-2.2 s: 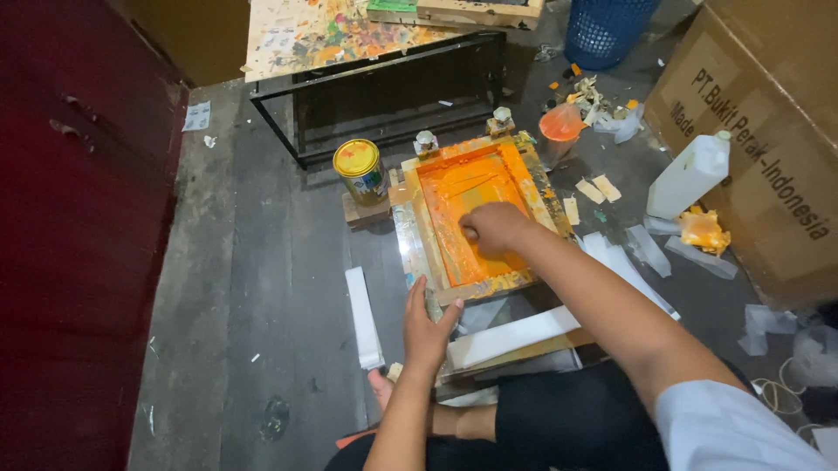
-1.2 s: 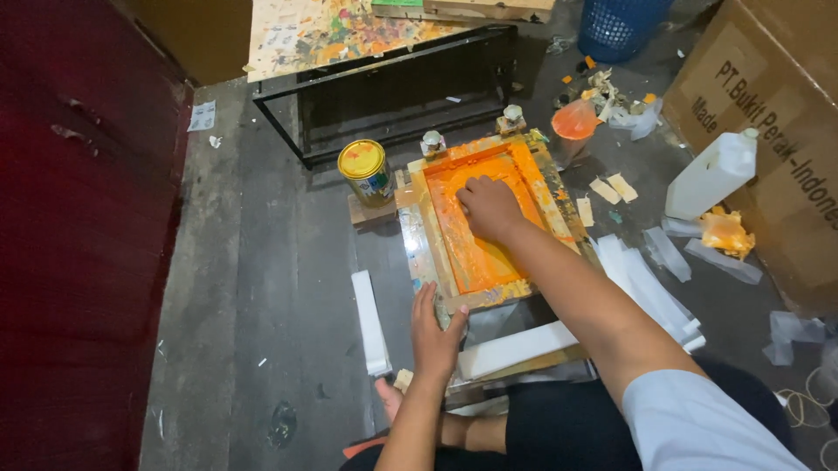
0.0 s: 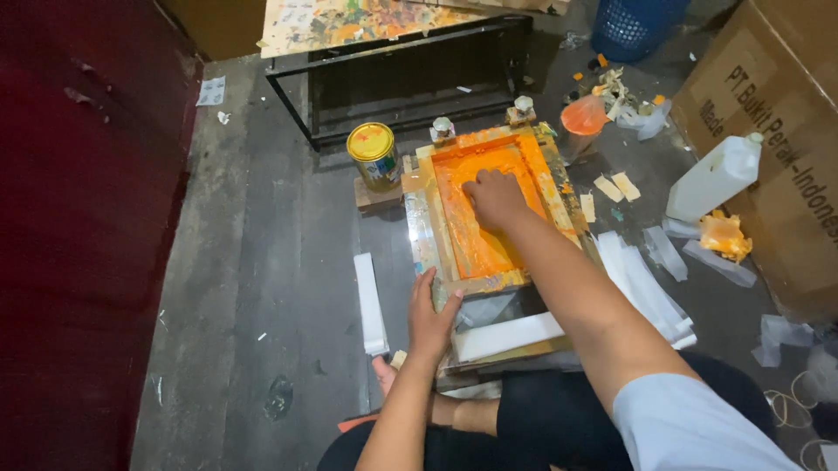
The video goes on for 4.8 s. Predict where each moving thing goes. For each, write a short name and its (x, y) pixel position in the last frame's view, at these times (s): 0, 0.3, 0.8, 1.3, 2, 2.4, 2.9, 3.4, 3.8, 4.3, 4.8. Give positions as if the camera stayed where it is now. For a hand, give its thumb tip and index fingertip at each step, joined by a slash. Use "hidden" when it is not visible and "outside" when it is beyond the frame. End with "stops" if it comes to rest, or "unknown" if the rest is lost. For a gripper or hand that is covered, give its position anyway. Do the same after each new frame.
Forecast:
wooden squeegee: (492, 192) (501, 221) (510, 243) (494, 197) (497, 226) (492, 197) (511, 267) (491, 197) (512, 259) (496, 197) (506, 243)
right hand: (474, 197)/(466, 194) (488, 232)/(475, 223) (500, 244)/(492, 244) (485, 214)/(470, 199) (485, 233)/(480, 224) (477, 212)/(465, 199) (505, 275)/(493, 270) (481, 211)/(468, 198) (500, 266)/(494, 265) (480, 206)/(481, 201) (492, 251)/(489, 251)

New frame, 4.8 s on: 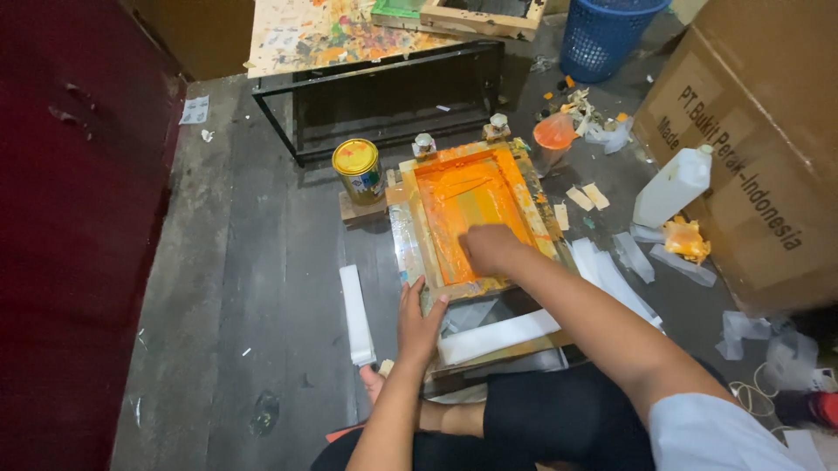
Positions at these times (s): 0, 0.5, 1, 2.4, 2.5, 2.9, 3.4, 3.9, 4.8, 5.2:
wooden screen-printing frame with orange ink: (474, 218) (474, 218) (474, 218) (474, 218) (474, 218) (474, 218) (474, 218) (482, 208) (491, 177) (493, 181)
wooden squeegee: (487, 250) (481, 228) (480, 226) (502, 268) (526, 263) (554, 254) (555, 255) (575, 235) (610, 191) (611, 196)
translucent plastic strip: hidden hidden hidden hidden hidden hidden hidden (496, 286) (484, 254) (486, 270)
left hand: (445, 291)/(423, 276) (446, 294)/(425, 278) (444, 292)/(424, 276) (444, 292)/(423, 276) (446, 292)/(424, 276) (449, 302)/(427, 281) (437, 324)/(429, 283) (440, 318)/(427, 284) (485, 305)/(488, 282) (481, 314)/(486, 302)
right hand: (474, 257)/(472, 258) (465, 235)/(463, 227) (463, 237)/(458, 231) (499, 280)/(476, 265) (521, 272)/(498, 244) (537, 260)/(526, 239) (536, 283)/(520, 247) (543, 270)/(540, 232) (544, 208)/(578, 173) (546, 218)/(573, 180)

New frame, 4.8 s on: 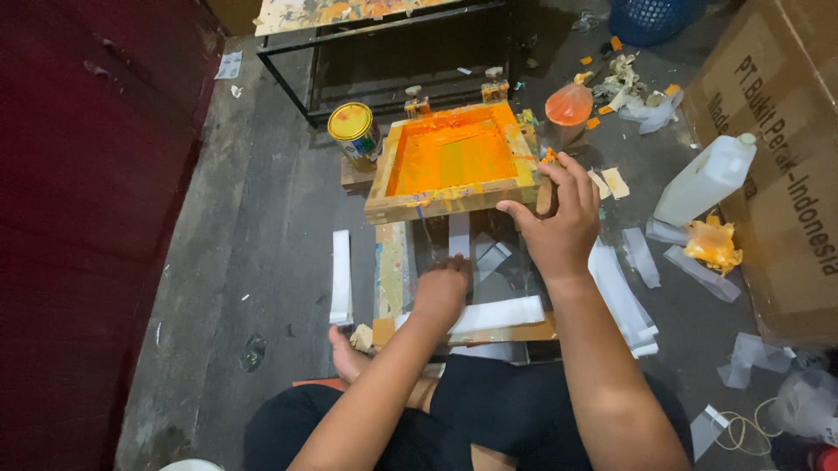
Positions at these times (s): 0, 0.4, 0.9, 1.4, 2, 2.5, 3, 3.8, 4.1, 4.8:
wooden screen-printing frame with orange ink: (453, 160) (455, 164) (457, 180) (459, 197) stops
wooden squeegee: (547, 191) (549, 197) (539, 225) (518, 256) stops
translucent plastic strip: (460, 238) (454, 256) (456, 292) (436, 276) (417, 269) (439, 262) (432, 275) (432, 282) stops
left hand: (455, 290)/(464, 267) (446, 299)/(454, 287) (398, 319)/(409, 313) (381, 306)/(379, 299) (386, 308)/(383, 301) (402, 314)/(397, 309) (396, 316)/(392, 311) (391, 320)/(385, 311) (394, 322)/(387, 316) (389, 319)/(391, 310)
right hand: (502, 200)/(542, 164) (504, 210)/(537, 171) (509, 241)/(521, 198) (508, 275)/(496, 242) (410, 306)/(422, 288) (424, 271)/(425, 284) (467, 236)/(465, 238) (481, 248)/(475, 237) stops

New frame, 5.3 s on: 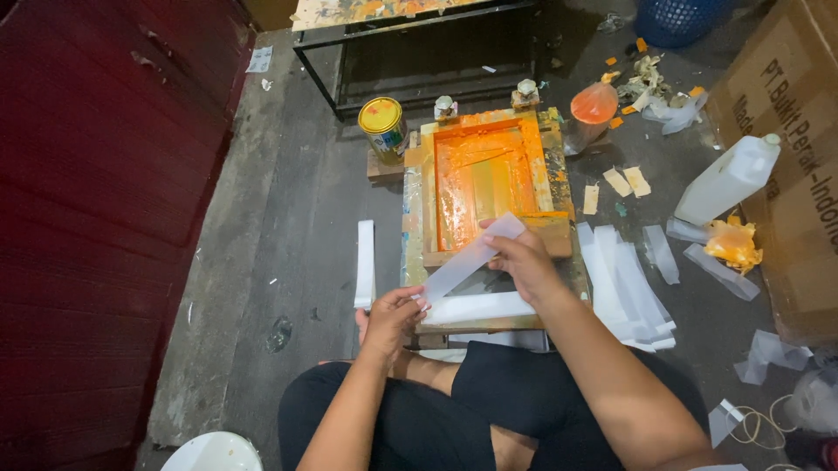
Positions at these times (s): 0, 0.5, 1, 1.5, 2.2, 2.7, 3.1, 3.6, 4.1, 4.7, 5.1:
translucent plastic strip: (469, 259) (459, 255) (456, 263) (469, 256) (472, 264) (472, 265) (462, 267) (349, 243) (356, 250) (362, 261) (358, 264)
left hand: (425, 300)/(421, 285) (428, 299)/(423, 290) (430, 302)/(422, 298) (432, 302)/(423, 301) (436, 306)/(426, 303) (436, 307)/(427, 304) (423, 310)/(417, 298) (342, 288)/(342, 274) (355, 294)/(359, 283) (360, 300)/(364, 293) (355, 295)/(351, 295)
right hand: (485, 238)/(484, 226) (435, 288)/(437, 275) (431, 298)/(432, 301) (454, 267)/(453, 272) (494, 230)/(493, 229) (506, 217)/(504, 215) (502, 225)/(503, 216) (361, 211)/(361, 203) (351, 204)/(349, 203) (364, 221)/(362, 222) (355, 227)/(359, 219)

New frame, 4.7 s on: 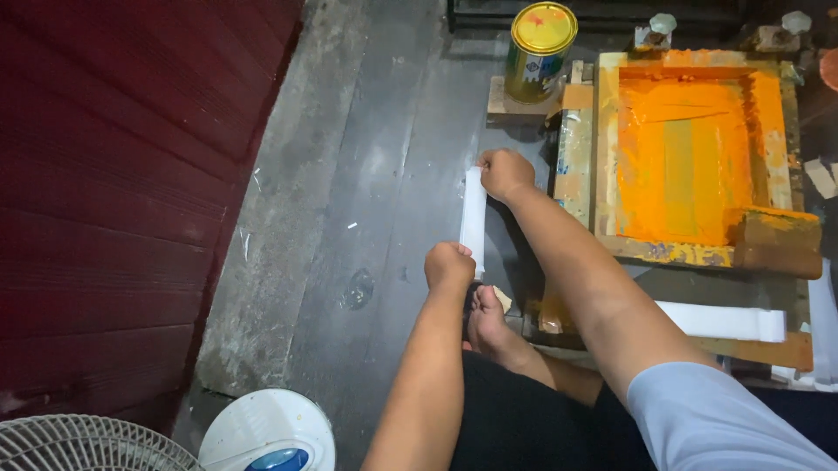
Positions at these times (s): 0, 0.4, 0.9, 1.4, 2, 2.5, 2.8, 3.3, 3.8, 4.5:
left hand: (462, 265)/(468, 257) (466, 261)/(458, 258) (481, 268)/(457, 249) (473, 263)/(462, 247) (498, 248)/(462, 225) (587, 302)/(586, 277) (604, 327)/(595, 300) (624, 338)/(617, 295) (613, 334)/(609, 300) (616, 335)/(609, 303)
right hand: (486, 169)/(481, 169) (474, 174)/(476, 164) (452, 186)/(478, 164) (460, 186)/(475, 171) (494, 201)/(495, 154) outside (742, 326)/(731, 302) (732, 345)/(705, 307) (732, 343)/(705, 311) (734, 340)/(718, 313)

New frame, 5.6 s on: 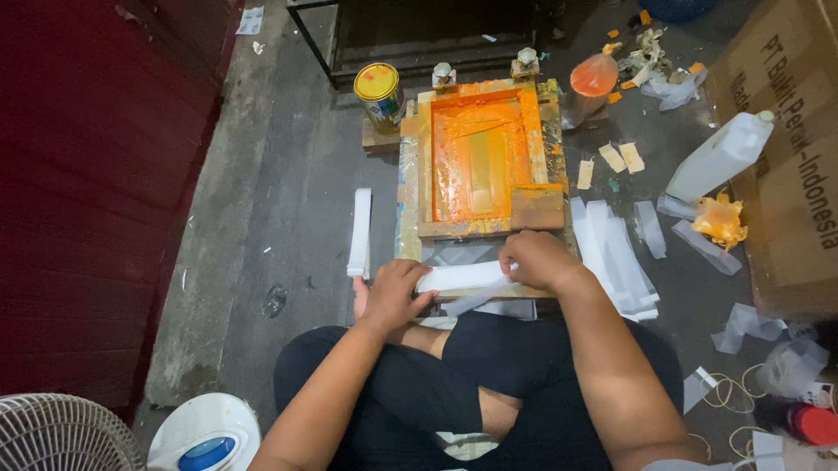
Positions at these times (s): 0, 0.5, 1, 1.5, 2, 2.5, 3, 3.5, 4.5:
translucent plastic strip: (482, 296) (504, 271) (494, 246) (474, 217) (497, 242) (500, 242) (506, 243) (492, 217) (499, 241)
left hand: (434, 293)/(431, 270) (433, 292)/(429, 270) (438, 286)/(427, 258) (483, 271)/(484, 271) (489, 287)/(484, 297) (476, 272)/(480, 277) (488, 285)/(481, 273) (479, 267)/(470, 255) (486, 286)/(478, 279)
right hand: (511, 279)/(508, 274) (540, 261)/(534, 263) (505, 250)/(500, 246) (477, 237)/(479, 230) (512, 211)/(517, 210) (518, 202)/(517, 191) (529, 190)/(515, 193) (491, 235)/(480, 217) (508, 219)/(505, 203)

